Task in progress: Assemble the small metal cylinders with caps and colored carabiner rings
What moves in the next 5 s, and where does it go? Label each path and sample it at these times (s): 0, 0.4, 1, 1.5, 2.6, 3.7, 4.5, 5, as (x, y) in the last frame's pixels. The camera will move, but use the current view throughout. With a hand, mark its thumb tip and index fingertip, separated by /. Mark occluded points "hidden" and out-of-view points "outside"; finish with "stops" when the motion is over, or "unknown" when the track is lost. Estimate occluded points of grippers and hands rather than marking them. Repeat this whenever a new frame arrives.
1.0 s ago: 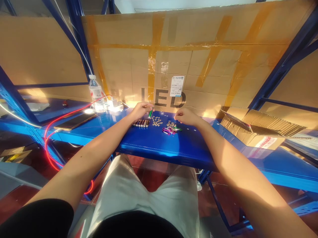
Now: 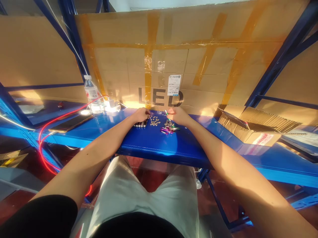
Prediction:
left hand: (150, 117)/(151, 117) (149, 120)/(147, 119) (146, 119)/(147, 117) (164, 116)/(167, 114) (165, 117)/(167, 118) (150, 117)/(153, 117) (147, 117)/(148, 117) (167, 112)/(171, 110)
right hand: (169, 118)/(176, 112) (169, 118)/(176, 113) (168, 119)/(173, 116) (168, 118)/(170, 116) (169, 117)/(168, 116) (170, 117)/(167, 114) (170, 118)/(168, 116) (172, 116)/(173, 115)

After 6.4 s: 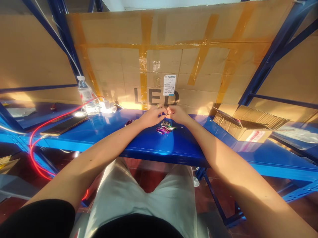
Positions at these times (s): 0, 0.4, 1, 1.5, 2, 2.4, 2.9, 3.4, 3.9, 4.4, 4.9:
green metal cylinder: hidden hidden hidden hidden hidden hidden hidden hidden (155, 112) (152, 108) (160, 109)
left hand: (164, 115)/(166, 115) (148, 112)/(152, 112) (144, 119)/(146, 119) (144, 120)/(145, 120) (152, 111)/(153, 111) (162, 111)/(164, 112) (164, 113)/(165, 113) (164, 111)/(162, 110) (156, 105)/(152, 106) (154, 105)/(151, 102) (160, 112)/(160, 110)
right hand: (167, 117)/(170, 115) (165, 115)/(168, 112) (167, 117)/(167, 114) (167, 117)/(167, 114) (166, 117)/(168, 114) (166, 117)/(167, 115) (165, 116)/(167, 114) (160, 116)/(165, 110) (169, 119)/(167, 120) (165, 119)/(164, 122) (165, 110)/(165, 110)

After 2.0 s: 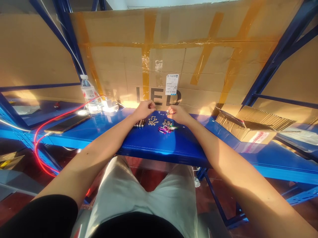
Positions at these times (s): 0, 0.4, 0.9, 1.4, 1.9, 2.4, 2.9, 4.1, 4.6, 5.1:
green metal cylinder: hidden hidden hidden hidden (156, 112) (154, 107) (162, 109) hidden hidden (165, 112)
left hand: (154, 111)/(155, 110) (164, 110)/(166, 111) (166, 112)/(167, 112) (166, 111)/(164, 110) (158, 105)/(154, 105) (156, 104)/(153, 101) (162, 112)/(162, 109) (164, 112)/(161, 116) (164, 111)/(164, 116) (164, 113)/(165, 113)
right hand: (168, 116)/(169, 114) (168, 116)/(169, 114) (167, 116)/(169, 114) (162, 115)/(167, 110) (170, 119)/(168, 120) (167, 118)/(166, 121) (166, 109)/(167, 109) (169, 113)/(169, 117) (170, 113)/(171, 117) (167, 114)/(170, 115)

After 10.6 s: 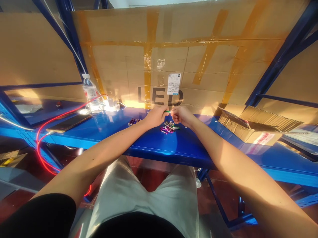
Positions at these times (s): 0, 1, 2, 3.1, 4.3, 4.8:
green metal cylinder: (167, 112) (167, 111) (168, 108) (176, 118) (168, 113) (169, 113)
right hand: (171, 116)/(175, 112) (172, 114)/(175, 111) (169, 110)/(171, 110) (176, 120)/(178, 121) (173, 113)/(171, 114) (172, 111)/(172, 111)

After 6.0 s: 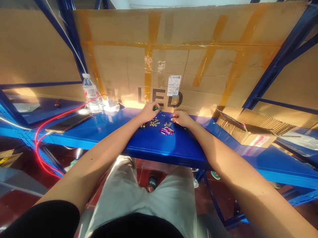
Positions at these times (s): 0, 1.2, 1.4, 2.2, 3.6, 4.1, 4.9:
left hand: (157, 110)/(159, 110) (150, 105)/(152, 105) (151, 104)/(151, 104) (154, 109)/(157, 108) (157, 110)/(157, 108) (155, 111)/(154, 109) (144, 91)/(160, 97)
right hand: (173, 120)/(174, 120) (174, 125)/(174, 124) (174, 124)/(174, 124) (170, 124)/(169, 123) (160, 115)/(165, 118) (161, 113)/(164, 113) (154, 119)/(161, 118)

